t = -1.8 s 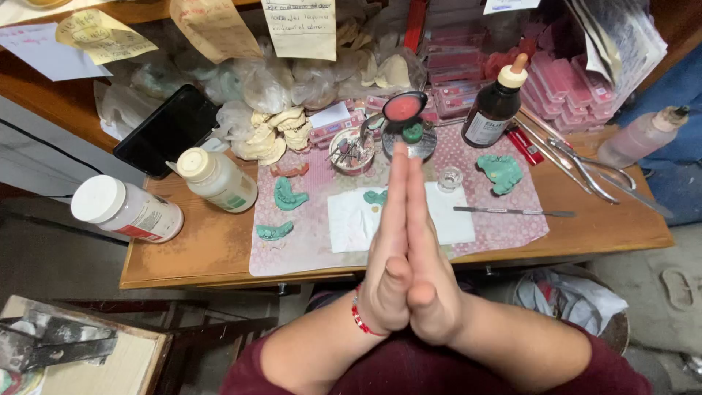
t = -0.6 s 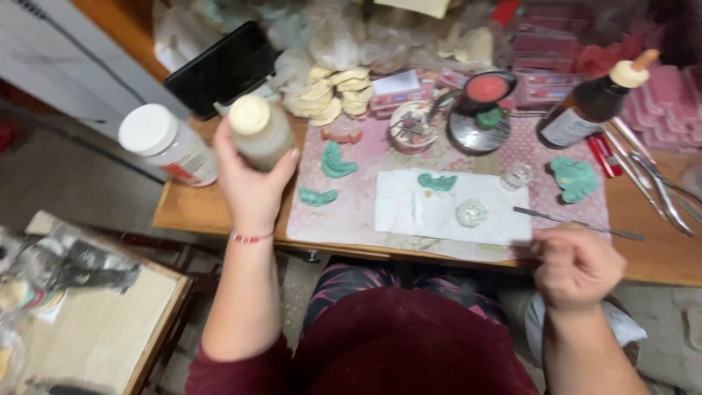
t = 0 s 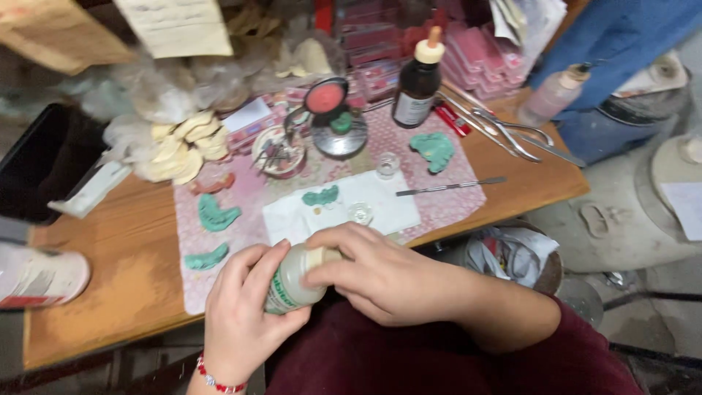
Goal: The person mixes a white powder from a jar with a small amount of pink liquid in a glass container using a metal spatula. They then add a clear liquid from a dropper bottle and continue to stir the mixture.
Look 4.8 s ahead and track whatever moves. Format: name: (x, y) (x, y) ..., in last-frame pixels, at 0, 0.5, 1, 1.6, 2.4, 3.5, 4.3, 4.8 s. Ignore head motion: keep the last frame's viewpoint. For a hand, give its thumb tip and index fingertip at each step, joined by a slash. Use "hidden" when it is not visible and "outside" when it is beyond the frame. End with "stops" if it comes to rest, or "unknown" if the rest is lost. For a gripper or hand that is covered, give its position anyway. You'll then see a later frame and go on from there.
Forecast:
translucent powder bottle with green label: (294, 279) (319, 276) (232, 310) (241, 283) (279, 236) (336, 202) (339, 196) (343, 195)
small cream bottle cap: (325, 264) (352, 267) (470, 146) (489, 113) stops
left hand: (303, 297)/(285, 243) (323, 298)/(308, 243) (261, 328)/(214, 274) (277, 302)/(220, 251) (285, 242)/(270, 205) (310, 199)/(330, 182) (322, 192)/(341, 184) (330, 190)/(349, 186)
right hand: (346, 282)/(310, 281) (349, 295)/(336, 240) (462, 160)/(480, 121) (470, 183)/(463, 173) (463, 216)/(448, 198) (449, 179)/(437, 179) stops

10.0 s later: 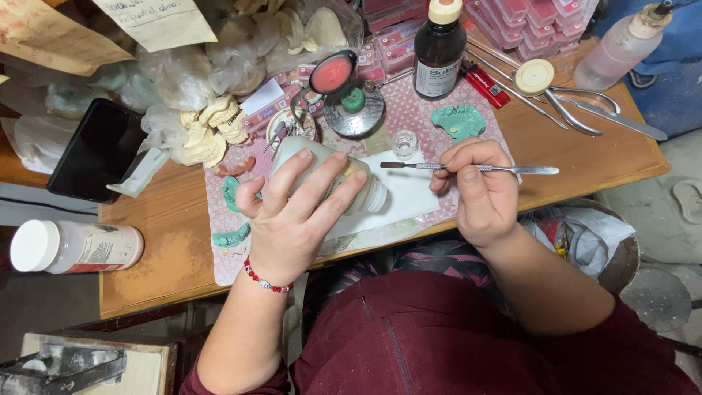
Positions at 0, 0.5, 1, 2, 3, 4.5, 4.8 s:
translucent powder bottle with green label: (331, 179) (330, 181) (330, 181) (334, 181) (330, 180) (329, 186) (302, 208)
left hand: (343, 181)/(360, 173) (345, 180)/(361, 176) (343, 184)/(359, 174) (347, 180)/(364, 175) (347, 182)/(364, 174) (313, 212)/(321, 159) (306, 238)/(280, 182)

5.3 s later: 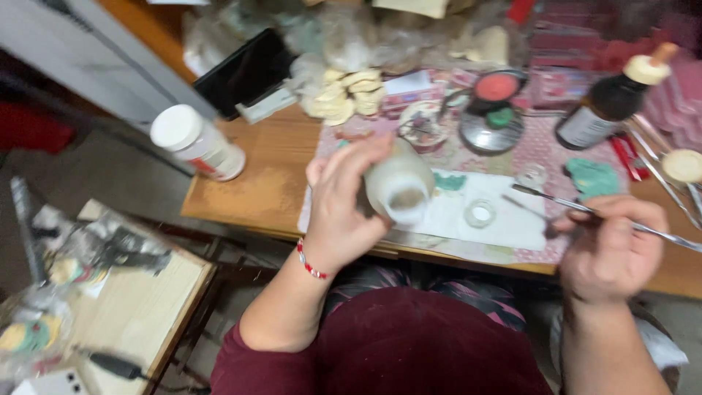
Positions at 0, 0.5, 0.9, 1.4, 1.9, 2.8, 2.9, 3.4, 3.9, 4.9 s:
translucent powder bottle with green label: (397, 183) (278, 105) stops
metal spatula: (609, 217) (589, 201) (590, 193) (595, 254) (373, 206) (421, 253) (446, 233) outside (688, 168) (516, 268)
powder jar with red and white label: (204, 148) (204, 148) (204, 148) (197, 152) (343, 246) (385, 280) (392, 279) (392, 280) (379, 268) (409, 244)
wide white jar lid: (175, 127) (175, 127) (175, 127) (176, 134) (355, 236) (427, 273) (438, 275) (678, 189) (670, 139) (667, 145)
left hand: (391, 201)/(383, 150) (298, 121)/(254, 86) (264, 146)/(207, 127) (240, 155)/(176, 148) (376, 261)/(347, 212) (411, 308)/(393, 231) (411, 309)/(400, 233) (407, 322)/(403, 243) (396, 306)/(381, 229) (412, 254)/(394, 205)
right hand: (617, 215)/(609, 212) (624, 211)/(607, 209) (620, 214)/(596, 205) (565, 233)/(547, 210) (326, 243)/(370, 220) (429, 302)/(419, 264) (419, 314)/(435, 257) (657, 220)/(681, 193) (693, 177)/(699, 136) (518, 276)/(508, 266)

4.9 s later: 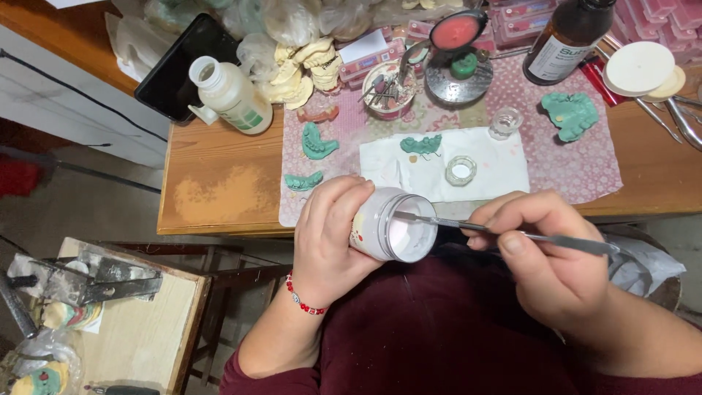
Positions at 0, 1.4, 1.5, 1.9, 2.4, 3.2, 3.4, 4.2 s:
metal spatula: (505, 230) (552, 181) (540, 197) (578, 208) (505, 226) (527, 217) (524, 219) (529, 223)
powder jar with red and white label: (393, 225) (394, 207) (394, 208) (398, 209) (413, 220) (406, 215) (408, 216) (411, 219)
left hand: (398, 234)/(368, 188) (391, 223)/(370, 170) (392, 224)/(371, 170) (399, 220)/(375, 173) (413, 227)/(391, 181) (407, 230)/(386, 178) stops
right hand: (508, 238)/(497, 230) (562, 183)/(555, 181) (547, 203)/(539, 198) (584, 215)/(578, 209) (503, 228)/(490, 225) (544, 221)/(530, 213) (540, 225)/(529, 216) (542, 228)/(531, 220)

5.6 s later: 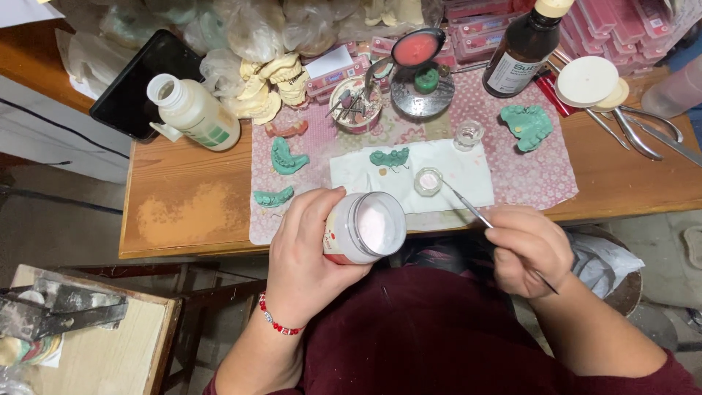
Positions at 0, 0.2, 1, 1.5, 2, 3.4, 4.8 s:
metal spatula: (496, 233) (464, 258) (518, 169) (514, 164) (515, 166) (506, 167) (506, 167)
powder jar with red and white label: (364, 228) (368, 225) (110, 189) (122, 183) stops
small pink dropper bottle: hidden hidden hidden hidden hidden (413, 275) (483, 201)
left hand: (371, 250)/(342, 193) (377, 255)/(344, 193) (186, 196)/(104, 182) (94, 169)/outside outside (402, 276)/(386, 269) (324, 153)/(310, 149)
right hand: (503, 251)/(490, 232) (493, 297)/(479, 280) (530, 179)/(524, 171) (532, 167)/(522, 166) (533, 176)/(528, 167) (406, 294)/(408, 282) (468, 220)/(477, 177)

